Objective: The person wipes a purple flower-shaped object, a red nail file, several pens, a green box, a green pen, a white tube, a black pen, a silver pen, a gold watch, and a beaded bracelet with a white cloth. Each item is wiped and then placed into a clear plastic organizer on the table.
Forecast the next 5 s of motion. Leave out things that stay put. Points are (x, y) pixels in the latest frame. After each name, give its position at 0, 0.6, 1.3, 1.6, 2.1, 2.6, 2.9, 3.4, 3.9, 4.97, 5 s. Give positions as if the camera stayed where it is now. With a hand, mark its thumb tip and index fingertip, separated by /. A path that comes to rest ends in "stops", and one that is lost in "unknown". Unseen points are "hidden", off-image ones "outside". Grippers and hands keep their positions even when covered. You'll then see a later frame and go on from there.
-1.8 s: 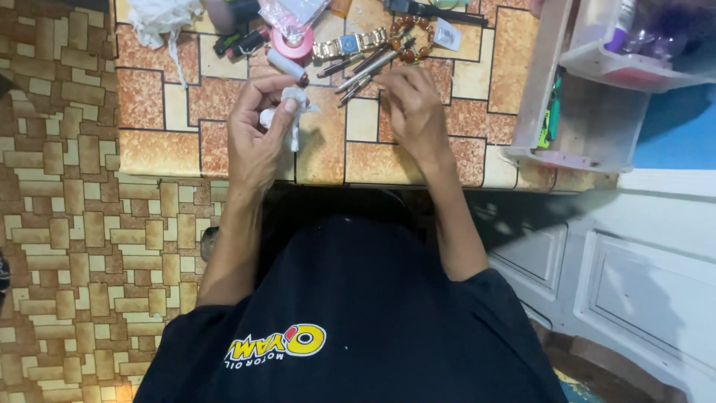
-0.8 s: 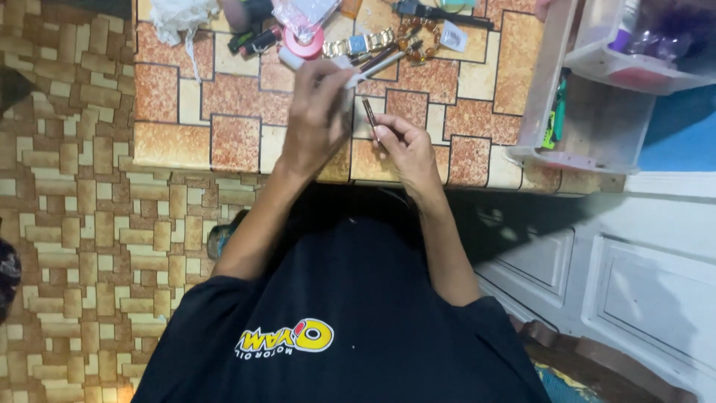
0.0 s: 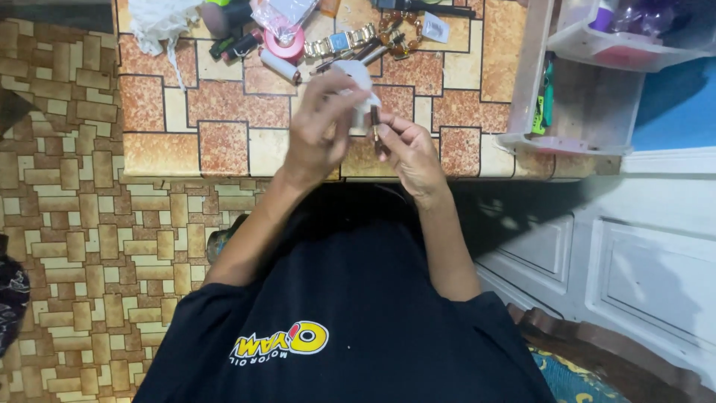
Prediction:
white cloth: (355, 85) (349, 80) (345, 78) (363, 70) (400, 110) (394, 113) (379, 102) (308, 86) (294, 96) (297, 109) (302, 112)
short reddish-brown cosmetic pencil: (375, 125) (384, 118) (387, 124) (413, 119) (413, 125) (578, 103) (572, 105) (563, 109) stops
long silver pen: (373, 57) (373, 57) (373, 57) (373, 57) (373, 57) (373, 57) (373, 57) (373, 57) (357, 88) (442, 44) (434, 55)
left hand: (347, 106)/(367, 90) (346, 91)/(357, 70) (347, 95)/(358, 73) (376, 113)/(383, 93) (392, 108)/(413, 102) (384, 117)/(406, 105) (366, 104)/(387, 90) (306, 85)/(314, 67) (295, 94)/(300, 76) (303, 111)/(302, 90) (308, 112)/(306, 91)
right hand: (378, 130)/(367, 116) (382, 127)/(381, 119) (387, 135)/(386, 125) (412, 127)/(406, 117) (413, 134)/(414, 122) (574, 116)/(578, 111) (567, 107)/(582, 98) (406, 65)/(397, 55) (368, 80)/(360, 64) (438, 50)/(440, 38) (432, 57)/(432, 45)

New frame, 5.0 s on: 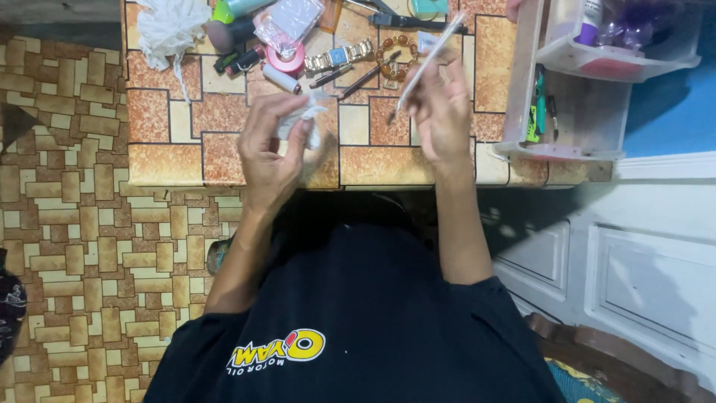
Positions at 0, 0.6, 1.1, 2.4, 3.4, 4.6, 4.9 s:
white cloth: (302, 119) (370, 108) (348, 87) (336, 83) (366, 110) (296, 114) (291, 110)
long silver pen: (427, 64) (379, 133) (369, 132) (394, 121) (398, 123) (565, 92) (565, 94)
left hand: (307, 119)/(306, 99) (382, 134)/(394, 126) (351, 97)/(363, 93) (350, 82)/(332, 67) (386, 120)/(368, 85) (313, 115)/(301, 85) (308, 108)/(299, 83)
right hand: (426, 66)/(426, 55) (382, 135)/(374, 119) (370, 157)/(369, 128) (393, 147)/(395, 131) (393, 153)/(398, 138) (567, 111)/(573, 106) (549, 90)/(548, 89)

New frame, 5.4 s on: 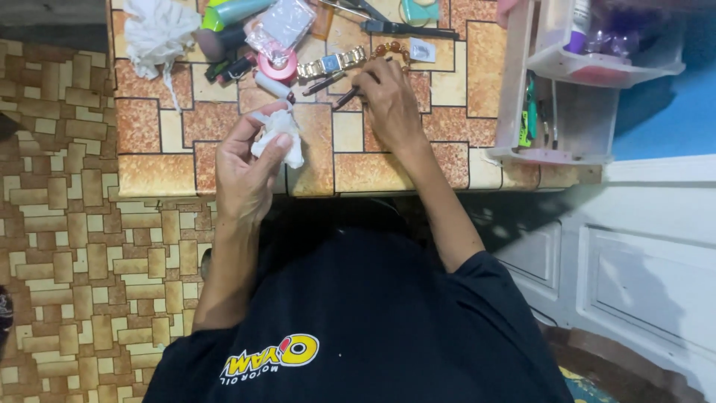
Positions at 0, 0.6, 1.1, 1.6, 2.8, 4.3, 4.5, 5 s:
white cloth: (279, 135) (270, 135) (314, 121) (317, 112) (346, 137) (350, 127) stops
long dark brown pencil: (351, 94) (353, 80) (327, 107) (342, 136) (360, 133) (362, 129) (369, 142) (371, 150)
left hand: (289, 137)/(281, 107) (279, 139)/(270, 113) (331, 114)/(324, 92) (339, 109)/(325, 79) (368, 142)/(359, 106) (371, 126)/(359, 103) (364, 122)/(359, 117) (375, 119)/(369, 118)
right hand: (364, 86)/(357, 80) (342, 81)/(339, 77) (335, 118)/(341, 114) (347, 149)/(347, 142) (364, 154)/(366, 154) (366, 154)/(370, 147) (377, 158)/(369, 162) (373, 160)/(368, 168)

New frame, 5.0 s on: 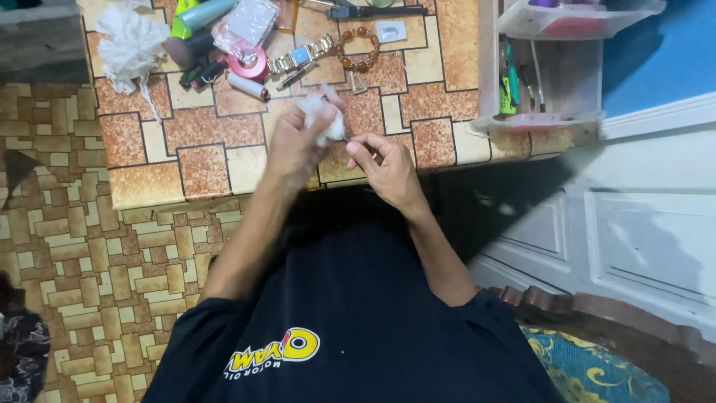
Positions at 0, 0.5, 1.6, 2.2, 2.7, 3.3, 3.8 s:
white cloth: (321, 114) (339, 127) (249, 104) (235, 112) (233, 124) (265, 127) (273, 110)
long dark brown pencil: (343, 134) (353, 126) (528, 78) hidden hidden hidden hidden
short black pen: (295, 76) (295, 76) (295, 76) (285, 75) (301, 85) (277, 120) (304, 124)
left hand: (342, 103)/(338, 103) (361, 115)/(352, 120) (246, 123)/(250, 93) (250, 124)/(243, 101) (254, 129)/(247, 121) (296, 130)/(280, 130) (310, 114)/(299, 106)
right hand: (347, 144)/(344, 153) (359, 147)/(363, 140) (534, 83)/(538, 85) (318, 80)/(300, 67) (305, 89)/(305, 85) (288, 140)/(287, 125) (313, 135)/(327, 127)

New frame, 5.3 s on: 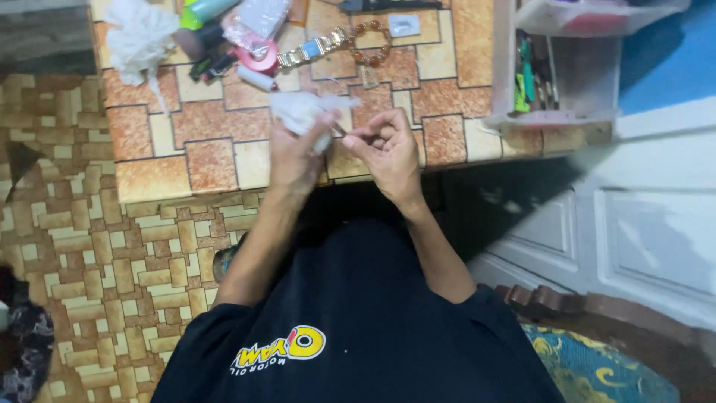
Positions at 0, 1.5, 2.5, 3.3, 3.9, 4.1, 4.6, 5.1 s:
white cloth: (305, 112) (172, 116) (332, 123) (315, 120) (306, 108) (302, 104) (303, 87) (345, 92)
white tube with dark red end: (256, 78) (255, 79) (402, 107) (573, 81) (565, 87) stops
gold watch: (312, 49) (312, 49) (312, 49) (312, 49) (312, 49) (305, 61) (341, 76) (353, 125)
left hand: (337, 110)/(315, 96) (192, 111)/(145, 89) (326, 126)/(343, 92) (317, 121)/(302, 90) (302, 119)/(302, 84) (296, 119)/(297, 94) (301, 98)/(298, 81) (325, 103)/(348, 92)
right hand: (347, 139)/(371, 124) (263, 100)/(269, 75) (409, 124)/(416, 110) (582, 89)/(592, 85) (331, 66)/(323, 44) (309, 67)/(301, 46) (346, 70)/(332, 59) (359, 133)/(341, 116)

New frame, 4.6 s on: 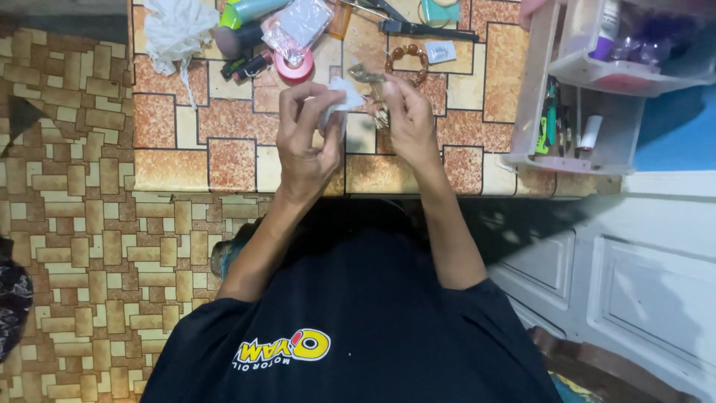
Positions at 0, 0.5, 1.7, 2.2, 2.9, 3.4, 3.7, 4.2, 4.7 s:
white cloth: (342, 98) (384, 109) (392, 127) (399, 160) (393, 161) (364, 136) (354, 124) (372, 152) (361, 135)
gold watch: (377, 90) (381, 139) (398, 164) (398, 162) (392, 146) (396, 175) (395, 177) (389, 183) (387, 178)
left hand: (338, 109)/(340, 92) (361, 116)/(386, 110) (372, 135)/(399, 127) (408, 182)/(414, 175) (400, 175)/(407, 171) (359, 136)/(379, 136) (347, 133)/(362, 119) (367, 162)/(384, 156) (361, 146)/(375, 139)
right hand: (384, 85)/(369, 71) (386, 148)/(370, 128) (398, 184)/(386, 143) (398, 180)/(399, 136) (391, 184)/(394, 135) (397, 189)/(395, 148) (389, 180)/(379, 156) (387, 192)/(383, 154) (384, 193)/(384, 147)

